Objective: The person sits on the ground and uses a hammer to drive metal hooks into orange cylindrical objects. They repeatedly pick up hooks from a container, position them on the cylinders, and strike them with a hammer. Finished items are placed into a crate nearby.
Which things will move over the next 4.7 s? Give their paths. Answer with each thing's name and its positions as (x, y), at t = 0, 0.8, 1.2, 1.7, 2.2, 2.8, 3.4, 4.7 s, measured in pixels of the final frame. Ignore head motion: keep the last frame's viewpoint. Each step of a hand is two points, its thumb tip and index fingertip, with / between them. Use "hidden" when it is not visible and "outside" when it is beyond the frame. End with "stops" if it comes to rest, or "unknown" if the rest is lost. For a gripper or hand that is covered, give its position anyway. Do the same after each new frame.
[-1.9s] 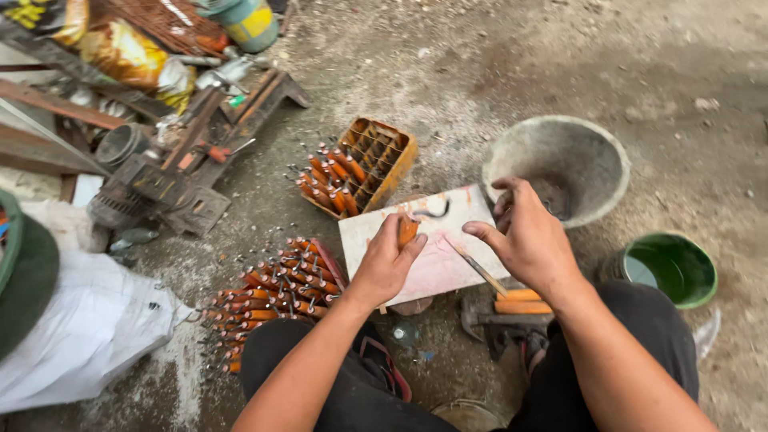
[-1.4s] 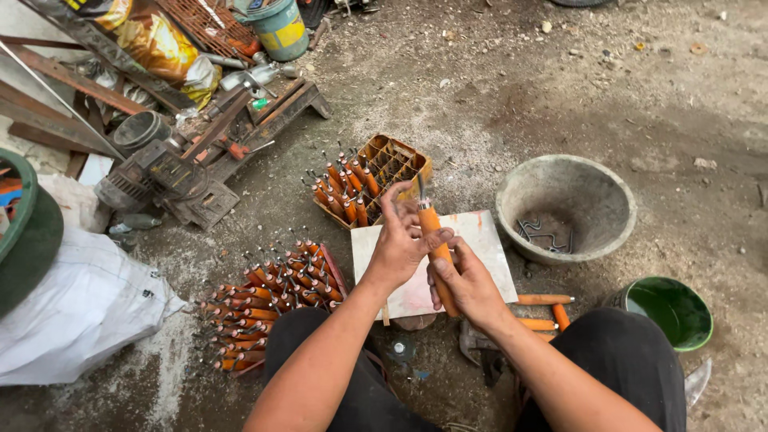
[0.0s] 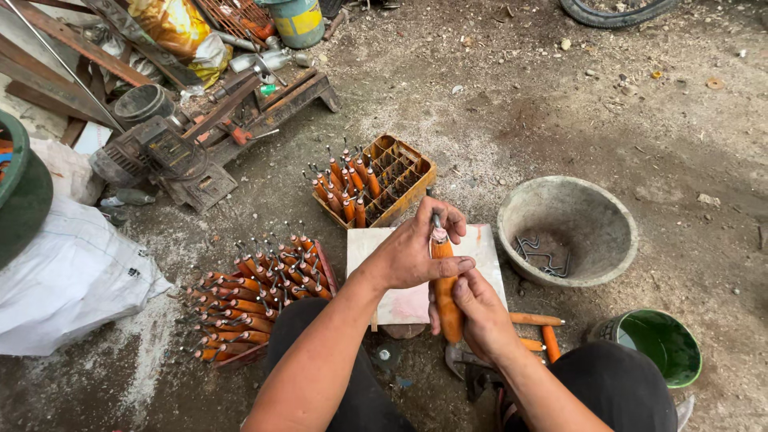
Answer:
orange-handled metal hook tool: (444, 278) (446, 281) (446, 269) (445, 275) (442, 278) (446, 268) (450, 259) (434, 282)
left hand: (469, 269)/(450, 219) (472, 262)/(453, 230) (467, 255)/(448, 202) (466, 256)/(447, 221) (465, 263)/(446, 227) (470, 260)/(450, 231) (406, 203)/(399, 185) (455, 269)/(438, 230)
right hand: (468, 280)/(438, 277) (468, 273)/(439, 291) (460, 269)/(438, 256) (462, 268)/(436, 278) (466, 266)/(431, 287) (443, 282)/(430, 269) (429, 270)/(438, 267) (454, 276)/(425, 286)

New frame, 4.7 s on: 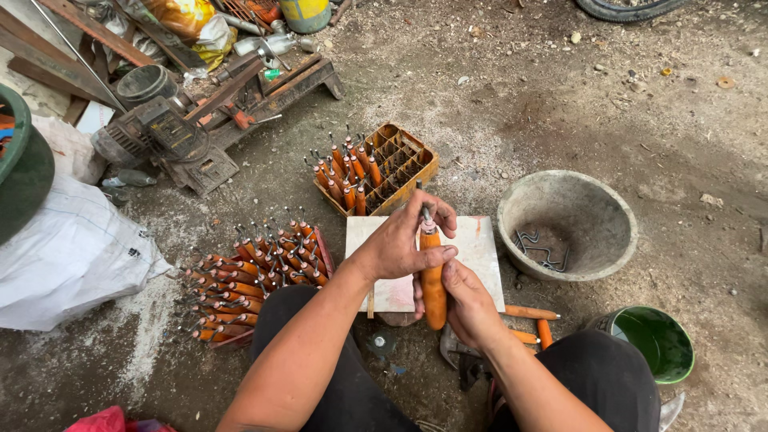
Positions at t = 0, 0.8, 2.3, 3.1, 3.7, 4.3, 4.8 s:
orange-handled metal hook tool: (431, 266) (441, 263) (438, 256) (440, 261) (442, 252) (451, 247) (453, 231)
left hand: (453, 253)/(437, 215) (461, 238)/(444, 209) (456, 242)/(445, 201) (464, 241)/(446, 211) (462, 228)/(448, 204) (467, 231)/(450, 182) (468, 224)/(442, 170)
right hand: (452, 261)/(422, 271) (461, 251)/(432, 269) (438, 258)/(439, 235) (450, 260)/(444, 228) (452, 246)/(446, 213) (465, 240)/(447, 216) (468, 232)/(448, 216)

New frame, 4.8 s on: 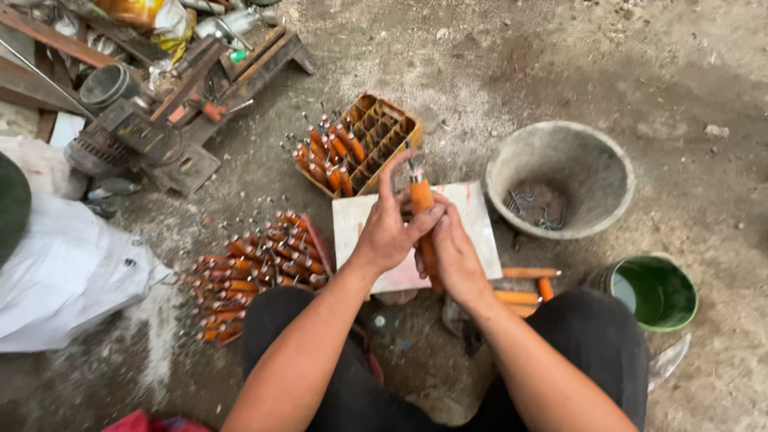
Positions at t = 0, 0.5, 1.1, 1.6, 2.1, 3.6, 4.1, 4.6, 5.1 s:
orange-handled metal hook tool: (425, 223) (411, 229) (421, 254) (427, 276) (418, 307) (397, 306) (400, 305) (398, 303) (395, 302)
left hand: (437, 216)/(408, 160) (434, 219)/(412, 179) (439, 253)/(432, 226) (451, 278)/(442, 257) (443, 312)/(432, 282) (422, 317)/(409, 279) (425, 316)/(410, 277) (421, 309)/(407, 274) (421, 311)/(404, 271)
right hand: (441, 223)/(421, 208) (554, 215)/(565, 209) (634, 309)/(635, 305) (625, 287)/(646, 295) (463, 332)/(459, 303) (408, 327)/(406, 302) (409, 325)/(407, 301) (403, 327)/(398, 304) (400, 331)/(401, 298)

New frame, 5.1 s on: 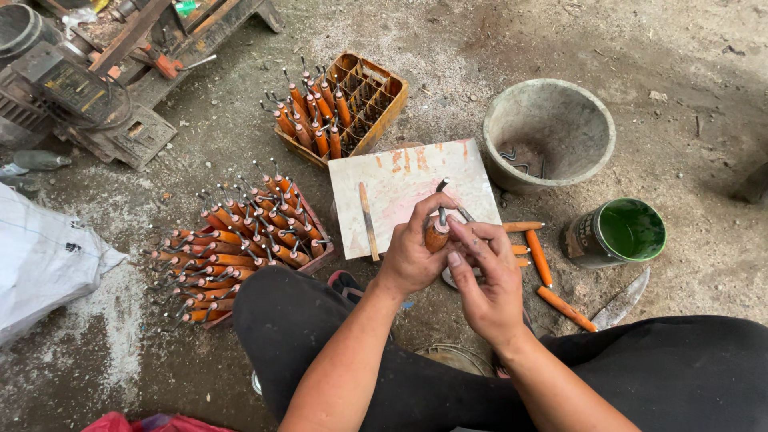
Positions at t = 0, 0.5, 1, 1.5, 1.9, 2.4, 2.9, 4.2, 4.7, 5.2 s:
orange-handled metal hook tool: (437, 233) (437, 231) (439, 233) (443, 238) (442, 238) (439, 237) (441, 241) (449, 251) (451, 252) (450, 241)
left hand: (464, 239)/(447, 199) (461, 233)/(448, 196) (465, 238)/(452, 198) (471, 252)/(460, 207) (465, 246)/(453, 204) (467, 245)/(454, 204) (465, 253)/(459, 206) (471, 269)/(475, 211) (468, 268)/(475, 210) (469, 253)/(462, 202)
right hand: (451, 258)/(452, 224) (456, 254)/(461, 222) (448, 262)/(458, 224) (456, 252)/(455, 227) (450, 268)/(459, 229) (450, 260)/(455, 229) (455, 257)/(453, 233) (478, 267)/(482, 237) (483, 258)/(483, 245) (474, 269)/(484, 236)

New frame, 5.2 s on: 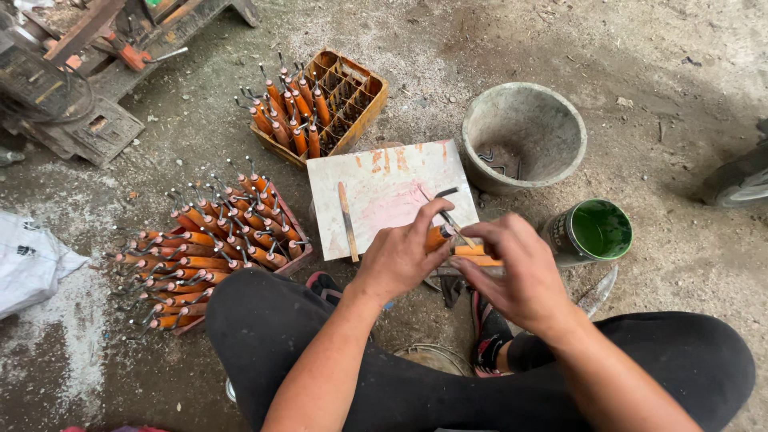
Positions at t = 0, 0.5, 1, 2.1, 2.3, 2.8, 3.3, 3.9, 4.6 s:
orange-handled metal hook tool: (433, 239) (427, 236) (425, 234) (425, 225) (400, 224) (413, 203) (429, 190) (424, 203) (418, 219)
left hand: (452, 251)/(445, 200) (450, 237)/(433, 196) (452, 238)/(431, 197) (442, 226)/(424, 189) (421, 209)/(396, 178) (376, 171)/(337, 148) (386, 171)/(394, 169) (432, 180)/(424, 173) (432, 189)/(410, 193)
right hand: (457, 266)/(467, 234) (476, 267)/(450, 223) (446, 270)/(447, 225) (427, 242)/(437, 207) (428, 223)/(435, 198) (427, 199)/(402, 218) (449, 192)/(417, 211) (461, 198)/(417, 214) (427, 215)/(423, 196)

